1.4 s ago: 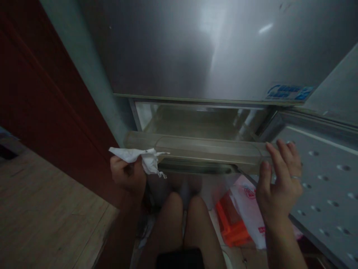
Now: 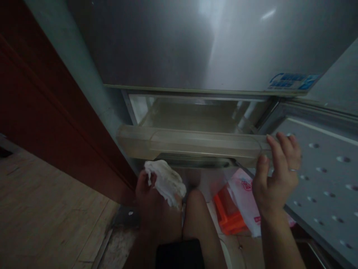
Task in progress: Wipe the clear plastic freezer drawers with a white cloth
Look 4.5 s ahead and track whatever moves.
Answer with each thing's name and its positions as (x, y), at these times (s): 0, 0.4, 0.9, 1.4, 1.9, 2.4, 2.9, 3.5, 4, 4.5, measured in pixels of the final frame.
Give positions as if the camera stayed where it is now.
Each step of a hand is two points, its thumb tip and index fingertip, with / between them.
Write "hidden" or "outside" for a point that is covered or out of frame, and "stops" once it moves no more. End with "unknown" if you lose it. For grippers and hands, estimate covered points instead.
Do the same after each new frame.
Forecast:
white cloth: hidden (182, 160) (184, 143) (223, 148) (178, 143) (179, 143) (180, 144) (200, 147) (206, 147) (235, 148)
right hand: (260, 157)/(269, 135) (259, 157)/(270, 135) (258, 157)/(269, 135) (265, 158)/(270, 135) (264, 158)/(270, 135) (261, 157)/(269, 136) (261, 158)/(268, 135) (262, 158)/(268, 136) (267, 158)/(269, 136) (272, 159)/(272, 135)

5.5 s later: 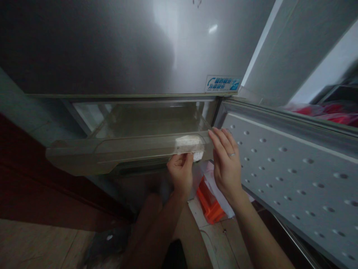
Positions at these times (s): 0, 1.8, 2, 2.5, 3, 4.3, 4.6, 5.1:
white cloth: (190, 146) (128, 175) (127, 168) (126, 166) (178, 153) (143, 153) (142, 153) (159, 152)
left hand: (192, 151)/(192, 152) (132, 183)/(133, 184) (131, 179)/(133, 172) (132, 167)/(132, 171) (181, 154)/(185, 155) (139, 159)/(139, 159) (139, 159)/(140, 158) (152, 158)/(155, 158)

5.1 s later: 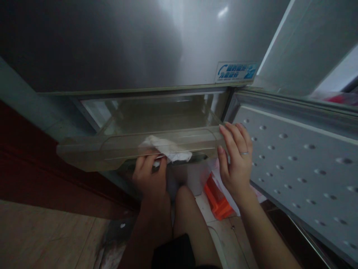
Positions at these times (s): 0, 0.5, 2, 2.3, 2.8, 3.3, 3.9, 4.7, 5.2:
white cloth: (166, 149) (193, 146) (188, 148) (187, 150) (183, 148) (178, 147) (175, 146) (174, 147) (179, 142)
left hand: (158, 155)/(162, 155) (191, 154)/(193, 152) (175, 161)/(176, 156) (179, 161)/(179, 157) (161, 154)/(165, 156) (166, 161)/(156, 158) (162, 161)/(163, 166) unknown
right hand: (220, 147)/(219, 126) (221, 148)/(219, 127) (186, 158)/(194, 154) (188, 159)/(194, 157) (182, 157)/(196, 150) (184, 154)/(184, 154) (175, 155)/(178, 153) (172, 151)/(168, 150) (178, 145)/(174, 145)

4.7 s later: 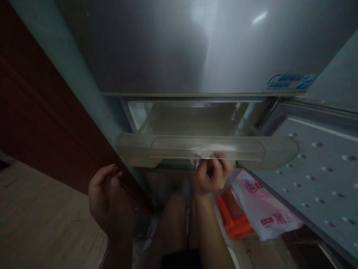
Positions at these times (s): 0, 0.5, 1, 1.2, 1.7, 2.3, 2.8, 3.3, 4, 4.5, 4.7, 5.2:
white cloth: (211, 153) (216, 149) (182, 151) (175, 155) (185, 164) (237, 160) (228, 164) (228, 188) (225, 191) (226, 192) (226, 193) (221, 192)
clear plastic freezer drawer: (202, 142) (202, 142) (202, 142) (202, 142) (202, 142) (202, 142) (205, 140) (221, 139) (210, 124) (203, 120) (201, 120) (197, 122)
right hand: (207, 157)/(206, 156) (214, 152)/(212, 152) (181, 155)/(174, 155) (175, 159)/(167, 158) (192, 171)/(185, 173) (243, 161)/(243, 157) (237, 165)/(234, 162) (234, 190)/(230, 185) (232, 193)/(227, 189) (233, 195)/(228, 191) (233, 196)/(228, 192) (228, 195)/(223, 192)

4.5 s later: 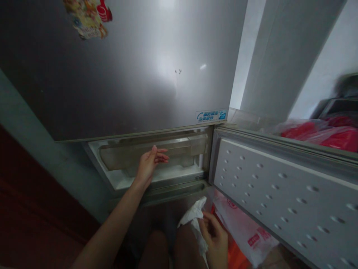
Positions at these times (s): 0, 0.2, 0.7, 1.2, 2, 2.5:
white cloth: (194, 217) (195, 219) (191, 219) (191, 219) (195, 220) (202, 226)
clear plastic freezer drawer: (155, 152) (155, 151) (155, 153) (155, 146) stops
left hand: (160, 145)/(166, 153) (159, 145)/(166, 152) (156, 145)/(164, 153) (158, 137)/(164, 144) (164, 152)/(166, 158) (157, 156)/(158, 157)
right hand: (200, 219)/(198, 216) (200, 221)/(198, 216) (196, 221)/(194, 218) (197, 223)/(195, 218) (200, 220)/(198, 217) (207, 222)/(206, 220)

